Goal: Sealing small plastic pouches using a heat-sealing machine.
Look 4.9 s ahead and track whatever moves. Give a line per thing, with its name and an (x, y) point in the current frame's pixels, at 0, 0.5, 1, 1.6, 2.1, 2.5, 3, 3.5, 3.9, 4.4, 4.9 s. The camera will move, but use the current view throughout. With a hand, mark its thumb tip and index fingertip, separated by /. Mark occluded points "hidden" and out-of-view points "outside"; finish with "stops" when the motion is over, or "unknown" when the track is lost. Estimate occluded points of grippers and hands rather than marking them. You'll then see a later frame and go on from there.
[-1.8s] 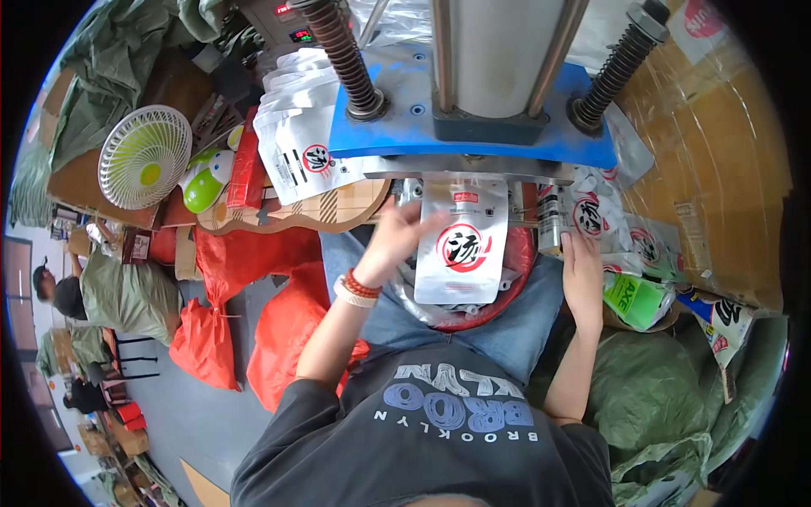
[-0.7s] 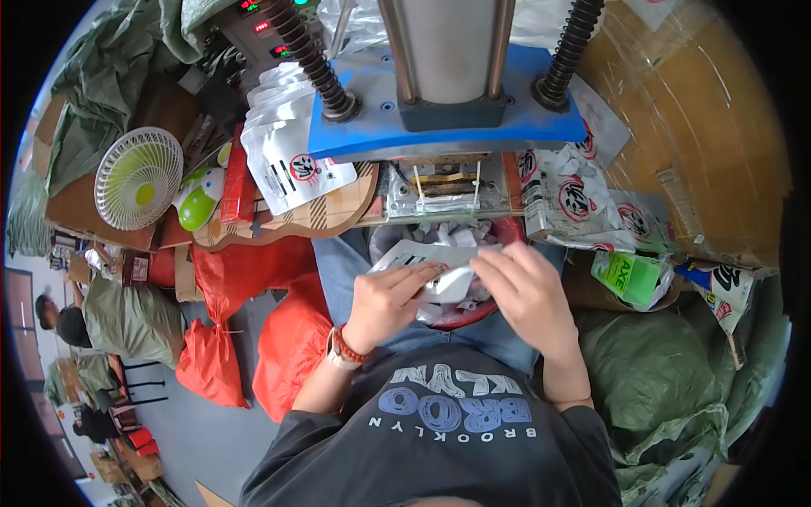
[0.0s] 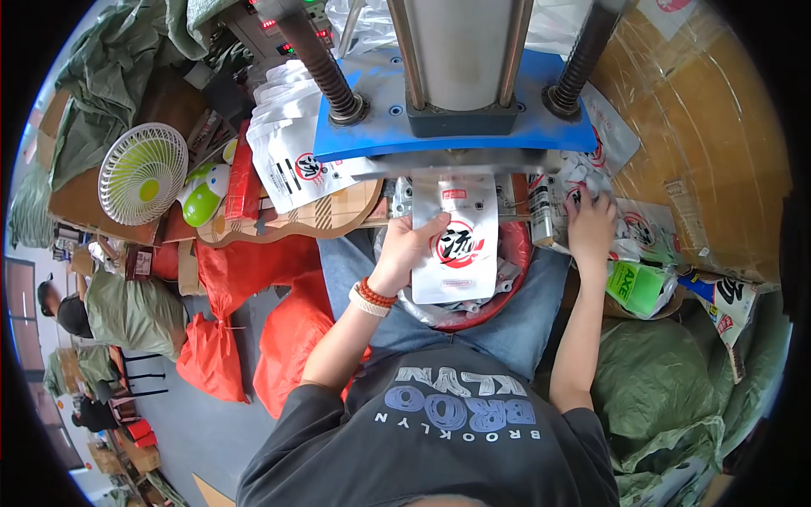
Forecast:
silver printed pouch: (307, 166) (342, 216) (441, 325) (453, 244) (453, 244) (453, 244) hidden hidden hidden hidden hidden
silver printed pouch: hidden (307, 167) (307, 167) (307, 167) (352, 231) (439, 337) (450, 248) (518, 297) stops
silver printed pouch: hidden hidden hidden hidden (305, 168) (305, 168) (305, 168) (350, 220) (423, 317) (454, 250) (454, 243)
white plastic spout: hidden (589, 235) (484, 347) hidden hidden hidden hidden hidden hidden hidden hidden
white plastic spout: hidden hidden hidden hidden (555, 264) (468, 328) hidden hidden hidden hidden hidden
white plastic spout: hidden hidden hidden hidden hidden hidden hidden (592, 203) (523, 187) (449, 176) hidden
left hand: (442, 219)/(449, 218) (344, 245)/(340, 224) (425, 323)/(431, 305) (420, 209)/(408, 203) (342, 258)/(350, 237) (430, 310)/(439, 298) (434, 213)/(435, 210) (339, 249)/(343, 231) (397, 322)/(421, 304) (444, 236)/(450, 236) (353, 200)/(320, 169)
right hand: (578, 206)/(586, 192) (569, 245)/(589, 217) (458, 373)/(486, 335) (563, 225)/(568, 215) (533, 273)/(555, 251) (458, 351)/(471, 316) (561, 188)/(559, 169) (579, 216)/(591, 199) (477, 362)/(476, 348) (557, 231)/(581, 191) (563, 252)/(563, 236)

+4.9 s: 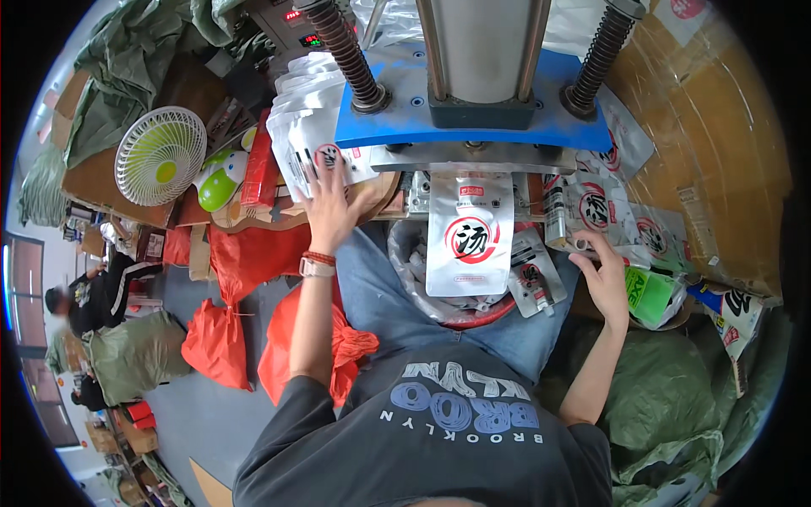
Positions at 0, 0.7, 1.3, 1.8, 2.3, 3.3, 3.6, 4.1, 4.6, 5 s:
silver printed pouch: (326, 155) (451, 313) (476, 235) (476, 235) hidden hidden hidden hidden hidden hidden
silver printed pouch: hidden (332, 155) (332, 155) (379, 226) (479, 280) (472, 250) (472, 250) hidden hidden hidden
silver printed pouch: hidden hidden hidden (331, 156) (331, 156) (381, 229) (434, 357) (474, 233) (471, 246) (471, 246)
silver printed pouch: hidden hidden hidden hidden hidden (329, 152) (329, 152) (329, 152) (355, 207) (422, 315)
white plastic spout: (582, 245) (490, 337) hidden hidden hidden hidden hidden hidden hidden hidden
white plastic spout: hidden hidden hidden (539, 248) (495, 210) hidden hidden hidden hidden hidden
white plastic spout: hidden hidden hidden hidden hidden hidden hidden hidden (598, 214) (476, 340)
left hand: (375, 189)/(345, 157) (435, 305)/(446, 297) (432, 198)/(423, 185) (361, 247)/(374, 226) (462, 264)/(464, 265) (360, 254)/(372, 234) (420, 308)/(432, 297) (462, 209)/(465, 215) (365, 230)/(360, 209) (400, 297)/(421, 287)
right hand: (578, 255)/(579, 238) (481, 345)/(495, 317) (573, 204)/(574, 180) (533, 257)/(543, 228) (510, 271)/(531, 220) (532, 275)/(532, 270) (482, 362)/(479, 346) (586, 174)/(588, 154) (591, 225)/(602, 205) (492, 334)/(478, 320)

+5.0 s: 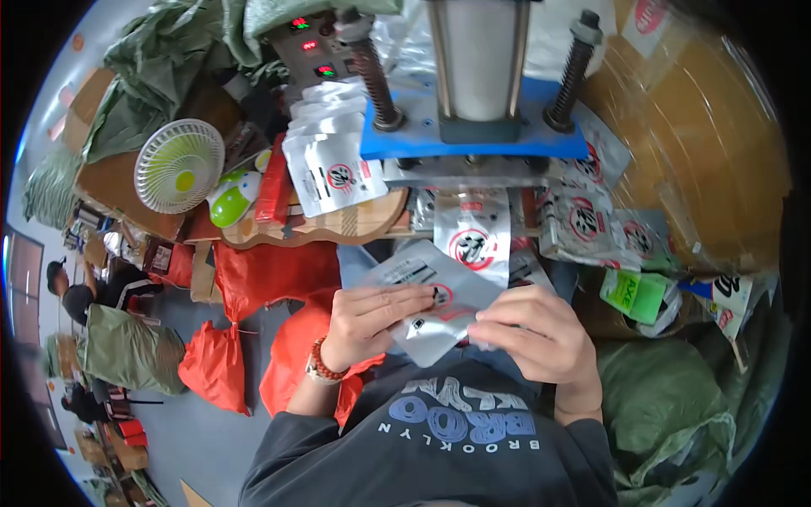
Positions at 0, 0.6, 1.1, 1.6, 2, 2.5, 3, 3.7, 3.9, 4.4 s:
silver printed pouch: (431, 299) (469, 246) (472, 241) (472, 241) hidden hidden hidden hidden hidden hidden
silver printed pouch: (337, 176) (337, 176) (361, 228) (433, 300) (464, 253) (473, 237) (473, 237) hidden hidden hidden
silver printed pouch: hidden hidden (336, 177) (336, 177) (336, 177) (355, 191) (427, 281) (469, 247) stops
silver printed pouch: hidden hidden hidden hidden hidden hidden (340, 176) (340, 176) (336, 175) (402, 254)
left hand: (405, 304)/(426, 293) (459, 228)/(460, 236) (365, 252)/(360, 237) (402, 306)/(421, 291) (458, 242)/(463, 245) (383, 234)/(365, 198) (399, 302)/(426, 288) (456, 227)/(457, 226) (390, 211)/(364, 182) (383, 279)/(401, 263)
right hand: (493, 328)/(479, 311) (569, 193)/(571, 180) (568, 198)/(567, 185) (479, 337)/(468, 331) (577, 223)/(585, 198) (578, 219)/(583, 209) (476, 335)/(473, 314) (564, 202)/(569, 184) (570, 213)/(579, 197) (476, 289)/(471, 265)

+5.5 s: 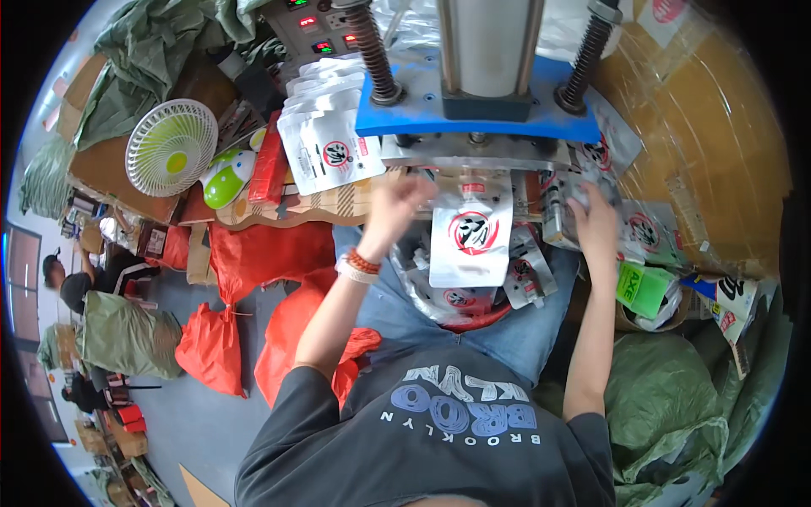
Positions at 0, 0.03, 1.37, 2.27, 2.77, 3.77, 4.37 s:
silver printed pouch: (335, 153) (335, 153) (469, 230) (470, 225) hidden hidden hidden
silver printed pouch: hidden hidden (330, 153) (355, 167) (365, 210) (467, 267) (469, 230)
left hand: (420, 184)/(410, 176) (403, 176)/(388, 163) (458, 207)/(463, 214) (352, 142)/(324, 117) (363, 229)/(367, 220) (459, 253)/(461, 257) (368, 208)/(350, 175)
right hand: (577, 201)/(582, 189) (581, 207)/(587, 196) (478, 334)/(474, 304) (573, 189)/(589, 167) (604, 198)/(613, 178) (512, 263)/(538, 208) (576, 242)/(579, 228)

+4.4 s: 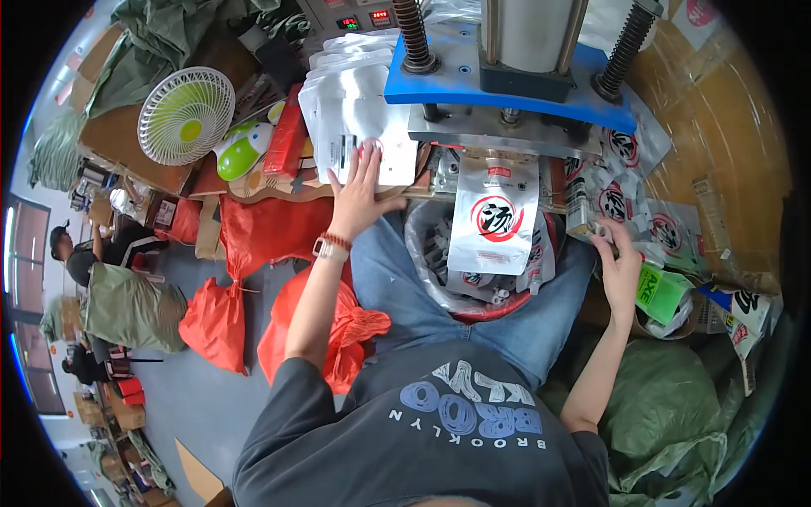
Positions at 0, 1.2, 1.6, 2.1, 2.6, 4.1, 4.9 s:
silver printed pouch: (367, 155) (496, 215) (497, 214) (497, 214) hidden hidden hidden
silver printed pouch: hidden (371, 144) (386, 180) (463, 246) (501, 249) hidden hidden
silver printed pouch: hidden hidden (376, 143) (376, 143) (376, 143) (494, 228) (500, 211)
silver printed pouch: hidden hidden hidden hidden hidden (372, 140) (398, 180)
white plastic spout: hidden hidden (621, 195) (523, 266) (521, 210) hidden hidden
left hand: (390, 185)/(376, 149) (483, 186)/(481, 184) (377, 205)/(381, 193) (422, 256)/(451, 241) (481, 247)/(485, 241) (482, 209)/(489, 217) (387, 206)/(399, 186)
right hand: (600, 238)/(603, 225) (600, 197)/(601, 180) (607, 213)/(617, 193) (548, 291)/(533, 269) (539, 248)/(547, 211) (565, 196)/(579, 164) (537, 225)/(550, 195)

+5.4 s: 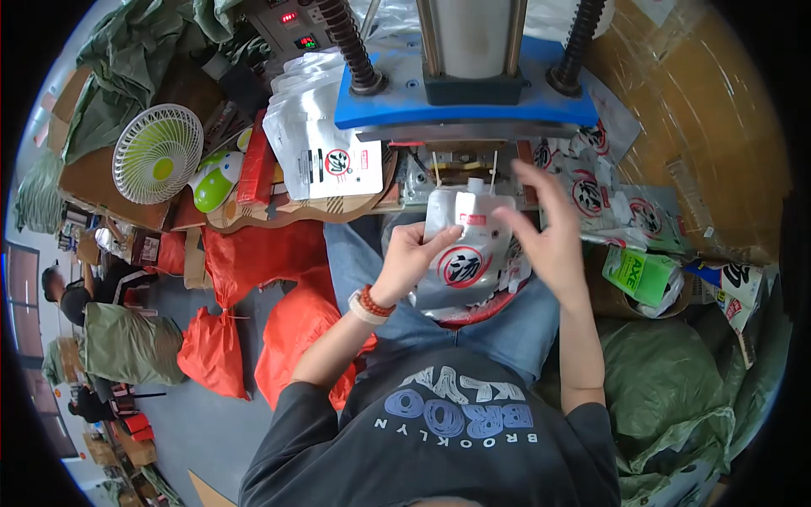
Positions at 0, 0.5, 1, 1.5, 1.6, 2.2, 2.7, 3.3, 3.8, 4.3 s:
silver printed pouch: (463, 257) (488, 302) stops
silver printed pouch: (336, 162) (336, 162) (389, 211) (471, 251) (470, 245) (466, 221) (466, 221) hidden hidden hidden
silver printed pouch: hidden hidden (338, 158) (338, 158) (338, 158) (338, 158) (361, 217) (467, 232) (466, 223) (466, 223)
silver printed pouch: hidden hidden hidden hidden hidden hidden (336, 158) (336, 158) (339, 162) (344, 199)
white plastic spout: (476, 186) hidden hidden hidden (493, 331) stops
white plastic spout: hidden hidden (475, 214) (503, 225) (499, 218) hidden hidden hidden hidden hidden
left hand: (453, 234)/(455, 235) (399, 184)/(384, 160) (369, 240)/(389, 220) (460, 261)/(465, 253) (463, 257)/(468, 252) (416, 186)/(399, 171) (348, 244)/(362, 225) (461, 217)/(466, 221) (396, 184)/(379, 168) (352, 219)/(357, 200)
right hand: (506, 216)/(522, 167) (564, 176)/(565, 161) (483, 247)/(474, 220) (502, 236)/(510, 217) (502, 232)/(511, 213) (566, 225)/(568, 213) (502, 259)/(510, 236) (575, 206)/(583, 177) (573, 178)/(589, 165) (582, 186)/(586, 178)

